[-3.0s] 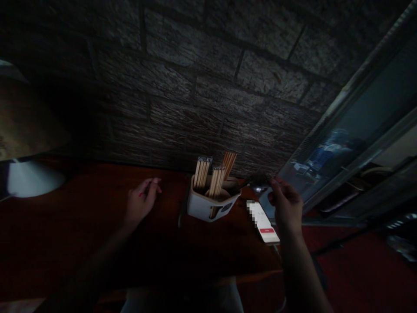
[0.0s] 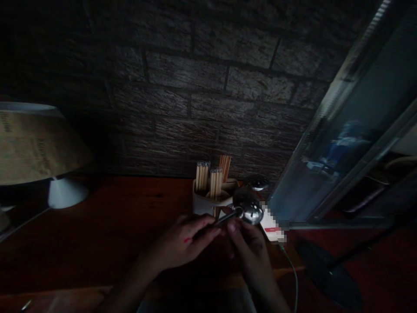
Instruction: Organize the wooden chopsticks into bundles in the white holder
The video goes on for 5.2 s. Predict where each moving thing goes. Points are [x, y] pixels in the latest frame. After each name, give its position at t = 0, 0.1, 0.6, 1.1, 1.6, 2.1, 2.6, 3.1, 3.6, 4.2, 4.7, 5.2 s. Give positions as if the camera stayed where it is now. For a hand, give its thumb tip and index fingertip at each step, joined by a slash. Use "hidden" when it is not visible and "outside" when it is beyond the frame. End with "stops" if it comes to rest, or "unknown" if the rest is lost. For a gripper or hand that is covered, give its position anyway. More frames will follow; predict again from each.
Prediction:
slotted steel ladle: [231, 216] [243, 219] [292, 191] [276, 180] [258, 185] [249, 185] [247, 183] stops
left hand: [216, 231]/[222, 232] [229, 235]/[234, 234] [167, 176]/[174, 174] [163, 185]/[166, 184] [162, 185]/[165, 185] [161, 185]/[165, 185] [161, 185]/[165, 184] [161, 185]/[165, 185] [162, 185]/[165, 185] [164, 186]/[167, 186] stops
right hand: [228, 224]/[222, 227] [235, 224]/[231, 233] [294, 192]/[287, 193] [274, 181]/[274, 192] [253, 185]/[255, 198] [242, 186]/[244, 189] [238, 187]/[240, 187] [238, 185]/[239, 189] [239, 187]/[240, 193] [259, 193]/[271, 187] [263, 185]/[267, 177] [265, 187]/[268, 178]

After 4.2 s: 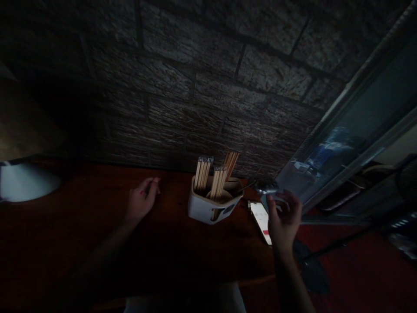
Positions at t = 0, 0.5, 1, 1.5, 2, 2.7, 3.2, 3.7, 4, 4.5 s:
slotted steel ladle: [254, 183] [254, 182] [254, 182] [256, 183] [256, 183] [252, 181] [257, 181] [256, 180] [255, 178] [257, 173]
left hand: [156, 181]/[160, 181] [157, 182]/[160, 183] [159, 183]/[161, 184] [160, 185]/[161, 185] [150, 185]/[151, 184] [251, 182]/[249, 175] [251, 185]/[253, 179] [249, 183]/[250, 177] [248, 180]/[249, 177] [248, 178]/[249, 172]
right hand: [268, 197]/[280, 191] [272, 189]/[275, 179] [274, 191]/[277, 180] [283, 198]/[283, 190] [279, 208]/[271, 208] [281, 185]/[273, 181] [276, 184]/[270, 180] [276, 183]/[271, 182] [276, 181]/[271, 179] [282, 175]/[279, 173]

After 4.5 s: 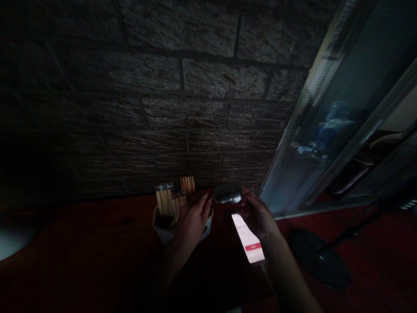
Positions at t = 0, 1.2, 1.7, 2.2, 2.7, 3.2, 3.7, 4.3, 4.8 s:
slotted steel ladle: [218, 195] hidden [291, 185] [297, 188] [324, 200] [279, 186] [240, 186] [223, 194] [220, 199]
solid steel ladle: hidden [222, 195] [228, 196] [229, 197] [229, 200] [229, 203] [229, 207] stops
left hand: [210, 201]/[212, 193] [209, 201]/[213, 194] [215, 201]/[218, 195] [216, 202]/[219, 193] [216, 205]/[219, 193] [214, 211]/[216, 196] [203, 237]/[203, 219] [216, 234]/[210, 210] [218, 231]/[212, 209]

